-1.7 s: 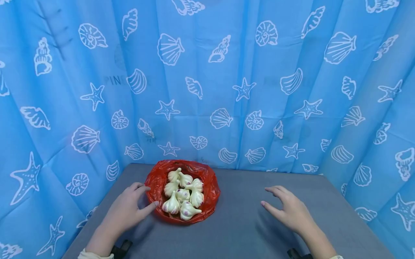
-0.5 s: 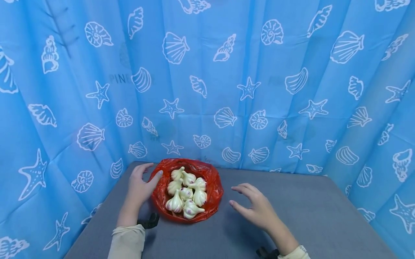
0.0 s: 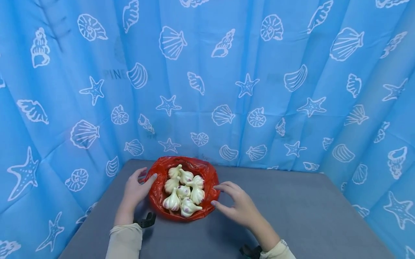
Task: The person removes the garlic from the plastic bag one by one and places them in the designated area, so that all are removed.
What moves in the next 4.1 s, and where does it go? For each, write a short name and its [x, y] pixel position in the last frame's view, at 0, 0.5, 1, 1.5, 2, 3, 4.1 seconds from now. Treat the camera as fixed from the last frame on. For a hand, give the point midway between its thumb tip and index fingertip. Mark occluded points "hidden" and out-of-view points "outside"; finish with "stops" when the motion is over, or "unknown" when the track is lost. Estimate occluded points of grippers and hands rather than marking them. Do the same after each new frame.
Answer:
white garlic bulb: [189, 208] [189, 208] [189, 208] [188, 207] [188, 207] [187, 207] [225, 196]
right hand: [216, 196] [198, 201] [190, 206] [188, 208] [188, 208] [188, 207] [226, 196]

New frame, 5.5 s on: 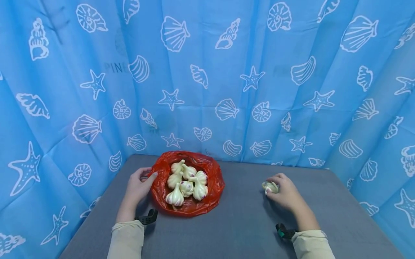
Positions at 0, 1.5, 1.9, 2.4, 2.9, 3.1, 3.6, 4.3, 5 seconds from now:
right hand: [270, 187] [277, 187] [276, 186] [271, 184] [257, 182] [252, 183] [241, 184] [208, 183] [195, 187]

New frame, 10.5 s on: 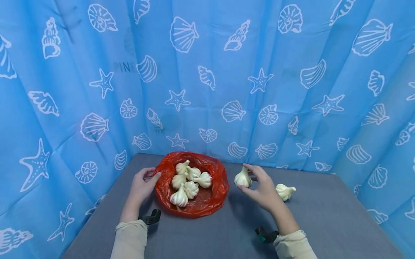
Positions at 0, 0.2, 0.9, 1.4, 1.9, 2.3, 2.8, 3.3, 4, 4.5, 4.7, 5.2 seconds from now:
white garlic bulb: [243, 178] [248, 178] [255, 180] [259, 183] stops
right hand: [245, 176] [250, 175] [256, 176] [260, 179] [261, 181] [260, 182] [261, 182] [261, 182] [262, 181] [261, 177] [258, 175] [246, 175]

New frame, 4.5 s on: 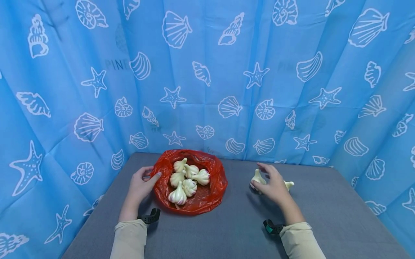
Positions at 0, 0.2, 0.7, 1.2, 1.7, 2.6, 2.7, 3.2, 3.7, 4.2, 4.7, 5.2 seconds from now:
right hand: [259, 172] [256, 170] [244, 171] [233, 175] [215, 181] [188, 186] [187, 187] [185, 186] [182, 188] [181, 189] stops

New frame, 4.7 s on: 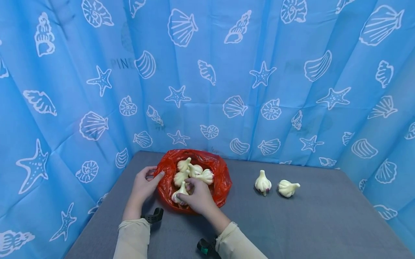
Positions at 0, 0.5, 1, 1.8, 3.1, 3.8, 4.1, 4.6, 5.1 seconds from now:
white garlic bulb: [180, 196] [180, 197] [179, 198] [178, 200] [188, 189] [227, 185] [242, 184] [268, 174] [295, 172]
right hand: [184, 188] [183, 190] [183, 192] [181, 194] [193, 183] [234, 179] [250, 179] [277, 169] [305, 167]

